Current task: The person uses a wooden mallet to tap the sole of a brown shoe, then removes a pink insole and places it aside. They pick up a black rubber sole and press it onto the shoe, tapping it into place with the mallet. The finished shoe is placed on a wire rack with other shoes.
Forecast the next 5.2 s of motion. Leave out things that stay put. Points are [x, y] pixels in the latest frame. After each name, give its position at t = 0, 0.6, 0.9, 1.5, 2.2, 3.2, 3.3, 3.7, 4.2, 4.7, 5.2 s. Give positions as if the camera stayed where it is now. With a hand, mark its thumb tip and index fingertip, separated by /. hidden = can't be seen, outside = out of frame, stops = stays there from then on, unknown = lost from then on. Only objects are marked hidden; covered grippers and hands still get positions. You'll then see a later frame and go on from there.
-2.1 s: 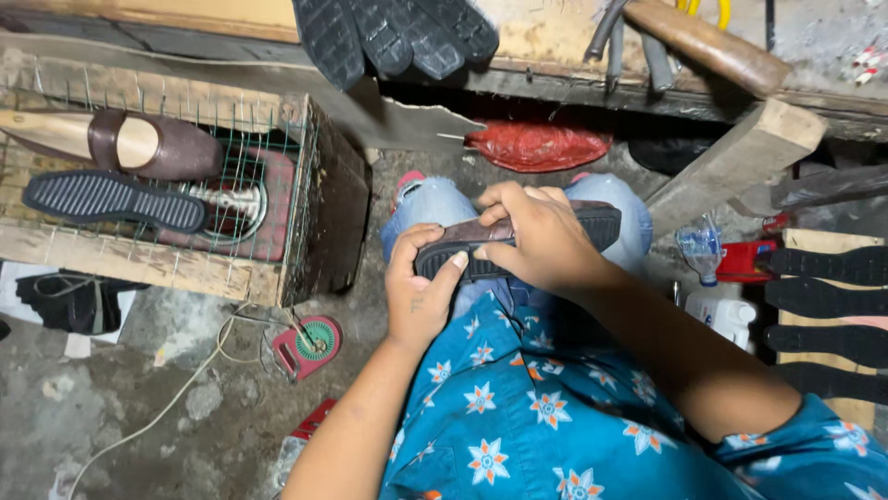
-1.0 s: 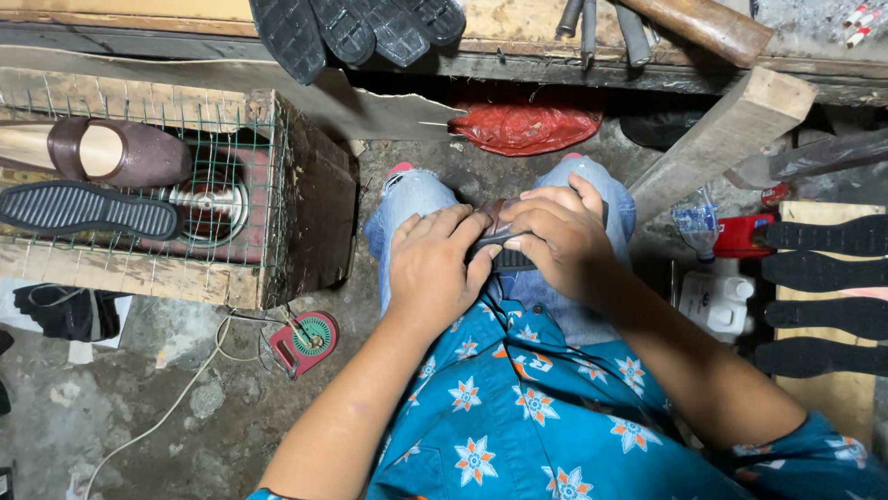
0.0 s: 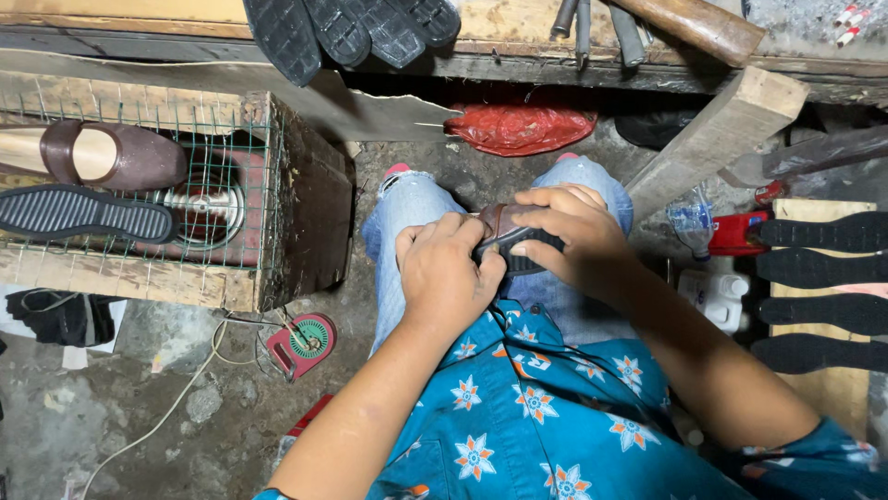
brown shoe with black rubber sole: [499, 236] [497, 240] [501, 240] [503, 238] [507, 243] [504, 247] [507, 245] [516, 248] [512, 250] [491, 259] [492, 252]
left hand: [494, 254]/[484, 238] [506, 269]/[486, 246] [510, 262]/[485, 246] [508, 256]/[504, 224] [507, 263]/[503, 235] [501, 269]/[495, 230] [502, 273]/[499, 222] [552, 262]/[542, 215] [542, 285]/[534, 227] [528, 290]/[511, 232] [534, 284]/[515, 222]
right hand: [523, 252]/[522, 226] [512, 252]/[520, 238] [529, 256]/[526, 215] [526, 251]/[531, 235] [542, 258]/[547, 233] [541, 258]/[550, 214] [555, 257]/[560, 221] [565, 251]/[573, 229] [567, 265]/[575, 230] [549, 265]/[558, 247] [539, 256]/[546, 226]

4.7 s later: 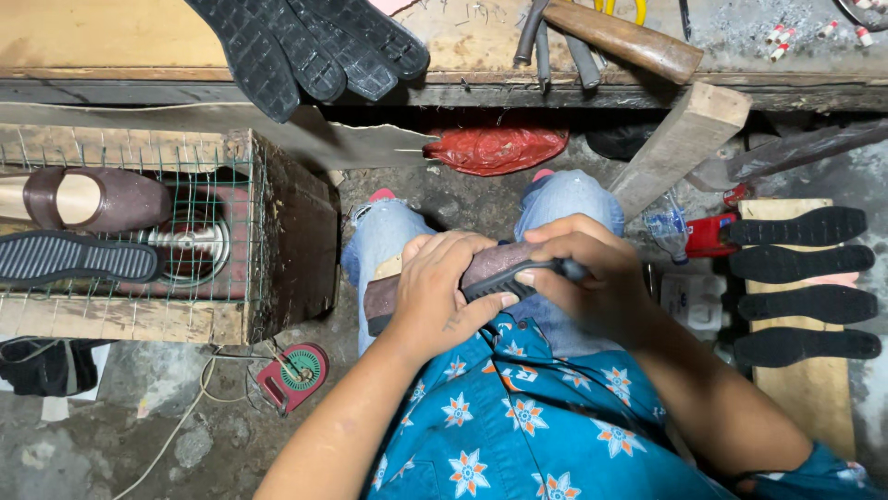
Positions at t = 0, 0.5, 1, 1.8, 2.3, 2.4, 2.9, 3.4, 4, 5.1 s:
brown shoe with black rubber sole: [475, 275] [475, 267] [475, 273] [441, 234] [467, 267] [467, 269] [471, 278] [470, 282] [476, 283] [484, 282]
left hand: [512, 303]/[492, 247] [518, 296]/[495, 238] [519, 297]/[497, 246] [387, 237]/[358, 208] [459, 292]/[445, 251] [465, 287]/[453, 254] [471, 282]/[467, 268] [473, 287]/[463, 274] [471, 290]/[470, 262] [493, 291]/[476, 267]
right hand: [531, 277]/[538, 259] [520, 269]/[524, 240] [525, 273]/[537, 247] [521, 293]/[517, 208] [494, 289]/[492, 248] [492, 285]/[492, 256] [485, 277]/[492, 267] [485, 284]/[500, 255] [517, 295]/[522, 272] [526, 295]/[537, 276]

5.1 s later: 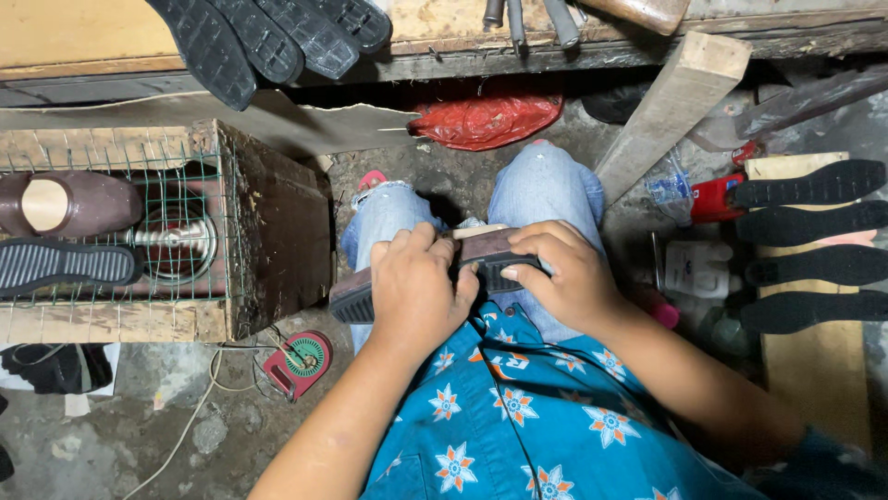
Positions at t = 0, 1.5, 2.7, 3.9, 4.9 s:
brown shoe with black rubber sole: [465, 264] [420, 270] [418, 281] stops
left hand: [473, 273]/[454, 249] [417, 289]/[401, 275] [405, 296]/[379, 265] [382, 301]/[366, 262] [387, 298]/[369, 259]
right hand: [510, 275]/[520, 254] [444, 284]/[437, 259] [426, 291]/[418, 255] [421, 279]/[421, 252] [398, 295]/[400, 281]

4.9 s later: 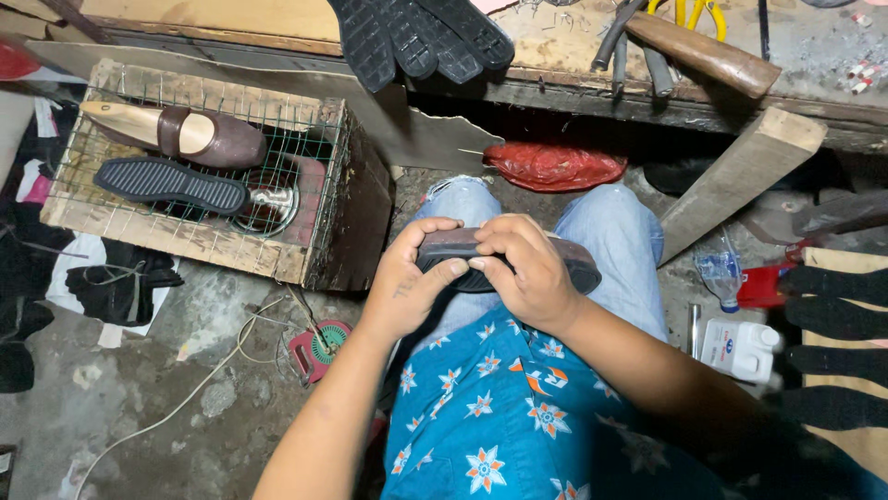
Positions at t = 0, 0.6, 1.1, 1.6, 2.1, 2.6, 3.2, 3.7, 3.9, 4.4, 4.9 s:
brown shoe with black rubber sole: [493, 260] [516, 239] [567, 220] [532, 249] [503, 247] [507, 254] [502, 262] [507, 263] [511, 266] [532, 264] [416, 242]
left hand: [462, 266]/[453, 231] [514, 259]/[494, 203] [577, 237]/[575, 172] [527, 263]/[524, 214] [497, 246]/[496, 201] [489, 242]/[491, 217] [483, 248]/[480, 230] [469, 250]/[471, 236] [483, 260]/[483, 244] [537, 275]/[526, 234] [309, 211]/[318, 192]
right hand: [476, 263]/[484, 248] [528, 253]/[530, 214] [580, 220]/[593, 202] [544, 258]/[548, 219] [513, 248]/[516, 231] [508, 254]/[512, 223] [502, 257]/[509, 241] [502, 275]/[505, 224] [510, 278]/[511, 241] [552, 282]/[550, 232] [488, 294]/[484, 226]

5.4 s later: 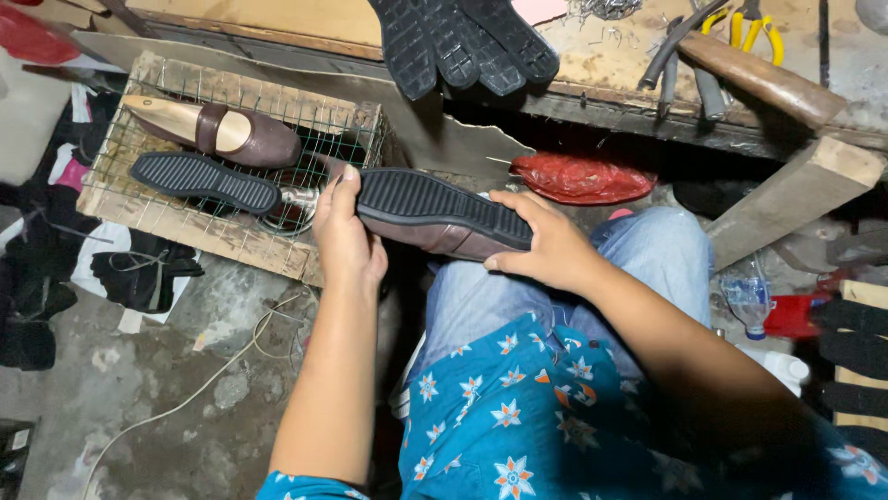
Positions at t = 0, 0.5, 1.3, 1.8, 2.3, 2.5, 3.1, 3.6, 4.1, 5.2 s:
brown shoe with black rubber sole: [437, 215] [479, 202] [553, 241] [561, 236] [565, 242] [563, 241] [557, 240] [565, 239] [567, 236] [509, 295]
hammer with wooden handle: [752, 75] [752, 75] [709, 179] [615, 289] [642, 284] [782, 343] [724, 292] [736, 298] [656, 279] [613, 310]
left hand: [347, 174]/[354, 171] [499, 198]/[457, 149] [502, 238]/[469, 205] [509, 216]/[504, 223] [510, 219]/[504, 219] [506, 220]/[501, 224] [508, 214]/[499, 224] [493, 212]/[501, 216] [515, 249]/[496, 187] [489, 240]/[502, 221]
right hand: [492, 269]/[493, 198] [511, 308]/[523, 242] [657, 211]/[685, 184] [598, 302]/[612, 271] [643, 319]/[661, 298] [682, 315]/[680, 310] [703, 319]/[713, 309] [714, 343]/[714, 324] [628, 297]/[631, 282] [570, 280]/[582, 304]

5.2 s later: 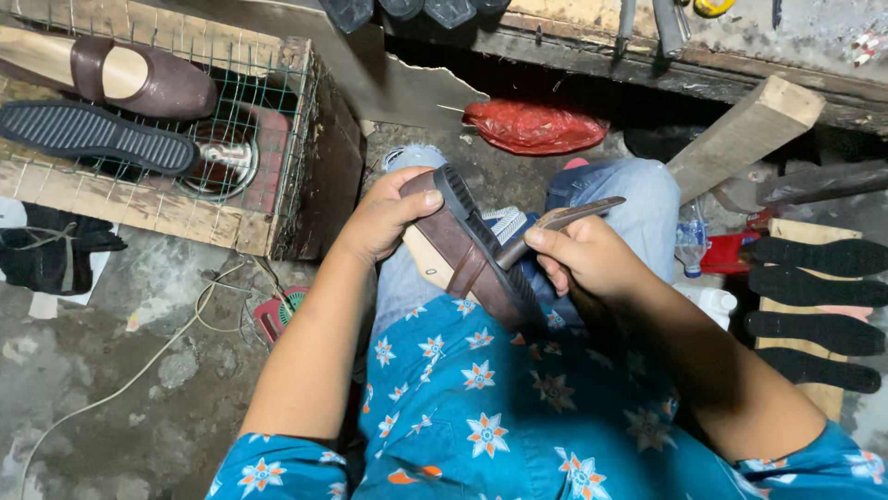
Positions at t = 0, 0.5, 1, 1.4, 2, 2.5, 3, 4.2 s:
brown shoe with black rubber sole: [468, 254] [470, 257] [467, 252] [472, 250] [478, 244] [488, 249] [491, 256] [446, 252]
hammer with wooden handle: [572, 264] [576, 261] [562, 246] [551, 200] [565, 200] [568, 176] [577, 192] [596, 249]
left hand: [444, 196]/[457, 176] [450, 178]/[454, 193] [456, 178]/[455, 194] [454, 160]/[454, 199] [460, 152]/[459, 195] [473, 151]/[467, 191] [475, 178]/[476, 192] [433, 256]/[403, 198]
right hand: [529, 236]/[541, 259] [528, 236]/[529, 251] [515, 200]/[534, 238] [499, 202]/[511, 209] [507, 189]/[522, 200] [522, 172]/[538, 179] [519, 173]/[530, 183] [537, 257]/[547, 254]

